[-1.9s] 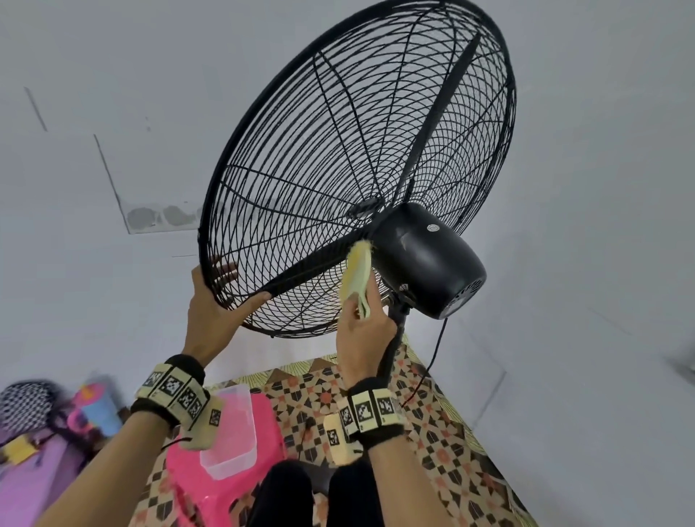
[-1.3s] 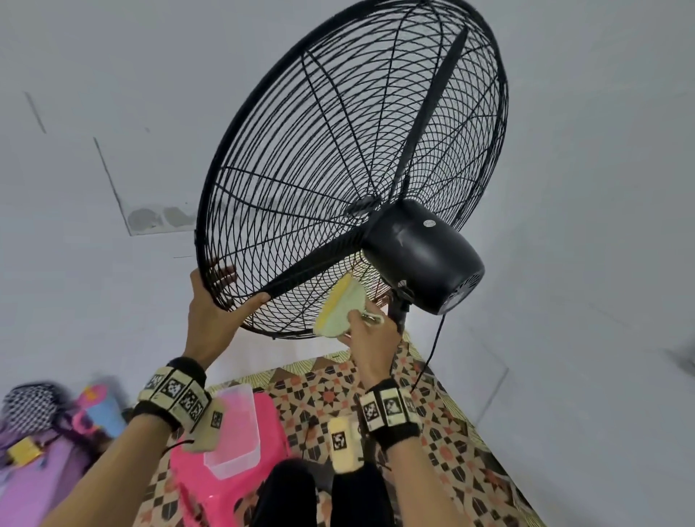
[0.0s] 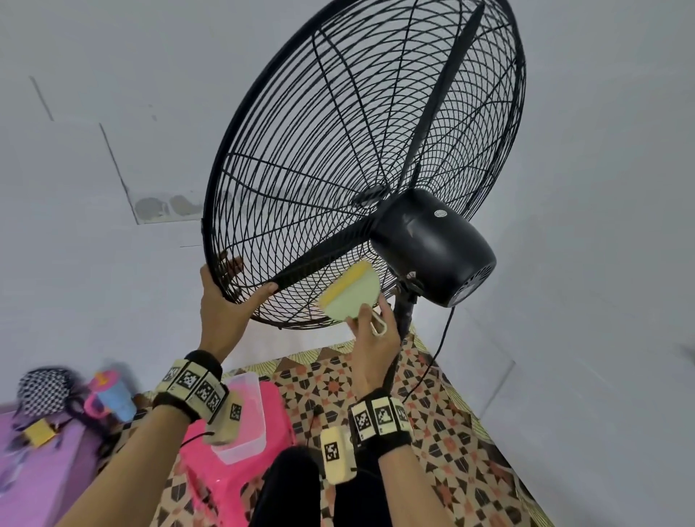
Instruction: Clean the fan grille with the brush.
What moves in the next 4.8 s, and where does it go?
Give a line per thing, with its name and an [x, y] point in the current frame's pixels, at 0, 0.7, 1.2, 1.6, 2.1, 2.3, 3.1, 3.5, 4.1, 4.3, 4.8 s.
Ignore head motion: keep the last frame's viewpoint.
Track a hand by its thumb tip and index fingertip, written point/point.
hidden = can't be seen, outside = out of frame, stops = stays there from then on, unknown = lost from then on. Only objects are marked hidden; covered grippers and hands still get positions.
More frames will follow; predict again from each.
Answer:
pale green brush with yellow bristles: [351, 292] [347, 302] [333, 301] [323, 310] [292, 345] [308, 324] [264, 347] [266, 346] [291, 353] [280, 346] [318, 347]
left hand: [273, 285]/[230, 260] [273, 285]/[232, 261] [273, 291]/[237, 262] [272, 290]/[237, 263] [272, 290]/[238, 265] [273, 292]/[237, 268] [270, 300]/[236, 271] [269, 302]/[237, 272] [269, 299]/[236, 271] [271, 299]/[237, 271] [270, 297]/[236, 265]
right hand: [365, 308]/[377, 295] [363, 319]/[381, 299] [342, 324]/[364, 302] [331, 330]/[352, 307] [311, 356]/[325, 332] [320, 344]/[339, 324] [259, 357]/[259, 359] [265, 356]/[270, 365] [285, 366]/[283, 367] [281, 352]/[279, 357] [306, 362]/[314, 357]

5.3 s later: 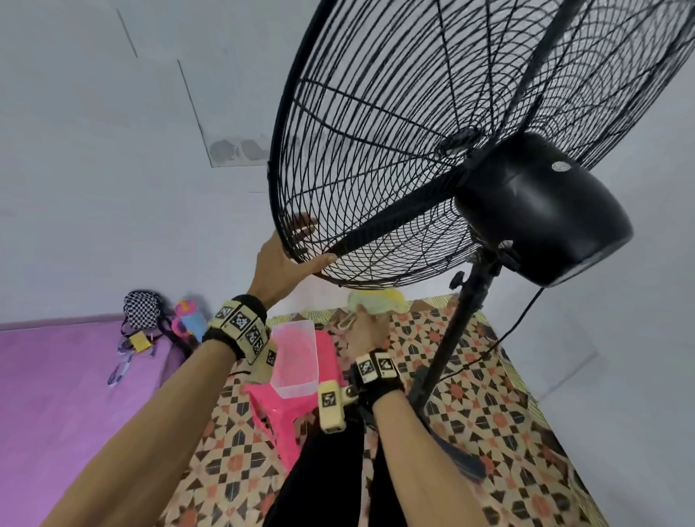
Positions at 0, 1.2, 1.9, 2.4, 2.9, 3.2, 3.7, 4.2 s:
pale green brush with yellow bristles: [376, 301] [386, 305] [370, 300] [407, 291] [389, 270] [408, 275] [395, 259] [415, 262]
black pedestal fan: [464, 143] [467, 142] [468, 140] [469, 138] [476, 129] [477, 133] stops
left hand: [334, 254]/[310, 222] [345, 273]/[320, 240] [344, 272]/[325, 244] [344, 270]/[313, 230] [341, 252]/[314, 214] [341, 257]/[315, 217] [342, 256]/[314, 216] [367, 255]/[310, 237]
right hand: [351, 309]/[361, 308] [372, 325]/[388, 312] [378, 322]/[376, 316] [405, 307]/[409, 295] [392, 288]/[398, 271] [412, 290]/[413, 277] [410, 280]/[407, 265] [427, 280]/[428, 265]

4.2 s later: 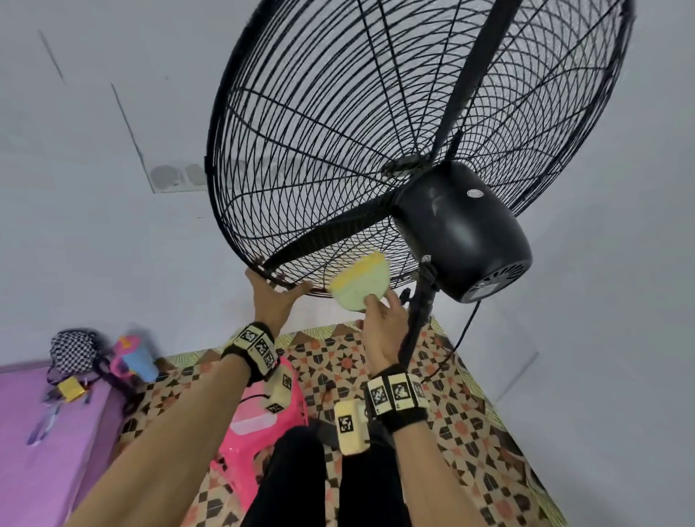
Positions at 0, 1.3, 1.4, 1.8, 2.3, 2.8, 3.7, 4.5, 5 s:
pale green brush with yellow bristles: [361, 281] [385, 271] [376, 264] [370, 261] [392, 269] [378, 259] [392, 262] [389, 271] [379, 273]
left hand: [314, 277]/[257, 262] [309, 282]/[244, 276] [308, 283]/[244, 278] [309, 281]/[242, 277] [312, 283]/[245, 276] [310, 284]/[245, 279] [314, 284]/[244, 280] [315, 282]/[244, 275] [313, 286]/[244, 282]
right hand: [373, 299]/[373, 284] [393, 283]/[396, 277] [386, 278]/[386, 266] [384, 280]/[379, 269] [399, 281]/[399, 265] [385, 273]/[391, 259] [390, 278]/[396, 265] [400, 283]/[403, 270] [387, 285]/[390, 271]

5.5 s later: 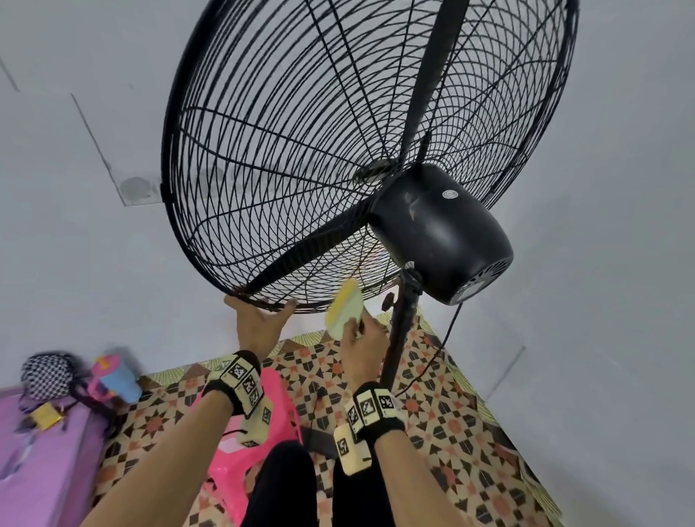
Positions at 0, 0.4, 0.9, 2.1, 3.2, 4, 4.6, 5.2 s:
pale green brush with yellow bristles: [344, 309] [347, 313] [346, 325] [316, 330] [329, 342] [367, 305] [333, 330] [370, 313]
black pedestal fan: [376, 166] [376, 171] [366, 187] [363, 193] [362, 191] [364, 184] stops
left hand: [296, 296]/[224, 286] [297, 295]/[223, 288] [295, 300]/[225, 286] [296, 300]/[252, 286] [295, 309]/[249, 296] [314, 306]/[265, 292] [314, 309]/[273, 296] [313, 311]/[270, 299]
right hand: [353, 315]/[354, 307] [355, 320]/[356, 310] [351, 338]/[353, 339] [313, 337]/[323, 333] [322, 357]/[335, 351] [350, 312]/[350, 316] [332, 347]/[335, 340] [350, 328]/[359, 321]

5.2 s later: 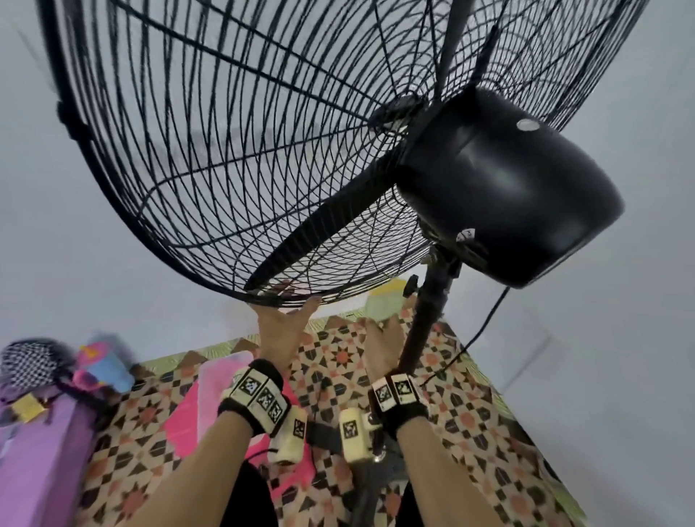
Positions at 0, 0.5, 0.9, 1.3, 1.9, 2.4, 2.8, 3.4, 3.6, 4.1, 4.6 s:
pale green brush with yellow bristles: [386, 300] [374, 299] [370, 299] [386, 292] [352, 302] [363, 294] [373, 280] [391, 267] [396, 272] [409, 249] [385, 254]
black pedestal fan: [386, 136] [387, 132] [386, 131] [392, 127] [393, 121] [395, 122] [392, 118] [389, 120] [394, 122] [392, 116] [389, 115]
left hand: [318, 297]/[265, 281] [316, 295]/[253, 281] [315, 294]/[254, 282] [315, 295]/[257, 282] [321, 294]/[258, 276] [321, 295]/[261, 277] [322, 295]/[257, 277] [315, 293]/[253, 287] [316, 294]/[251, 287] [315, 294]/[258, 281] [315, 292]/[254, 281]
right hand: [362, 317]/[372, 309] [364, 324]/[371, 308] [362, 323]/[364, 302] [379, 312]/[390, 292] [352, 333]/[366, 303] [361, 328]/[374, 299] [371, 316]/[387, 285] [388, 290]/[401, 266] [403, 301]/[413, 278] [403, 278]/[417, 253] [384, 289]/[397, 261]

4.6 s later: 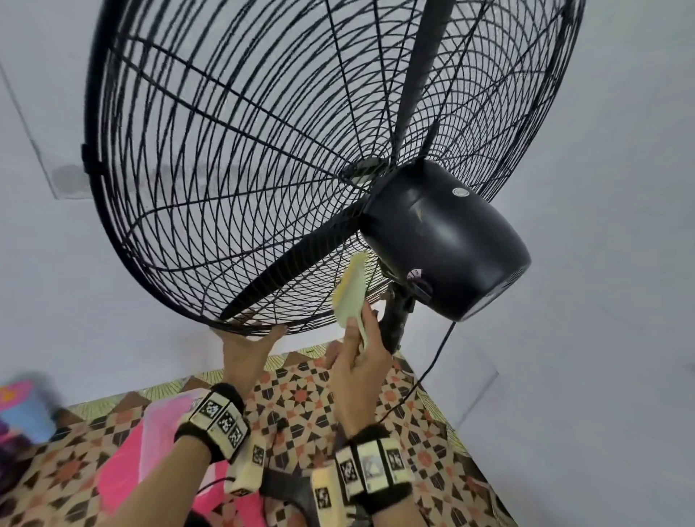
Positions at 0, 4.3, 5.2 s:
pale green brush with yellow bristles: [351, 290] [345, 333] [343, 335]
black pedestal fan: [356, 171] [354, 193] [355, 199]
left hand: [283, 326]/[221, 314] [285, 327]/[243, 307] [287, 328]/[243, 308]
right hand: [349, 322]/[361, 297] [338, 357]/[346, 344] [327, 345]/[334, 341]

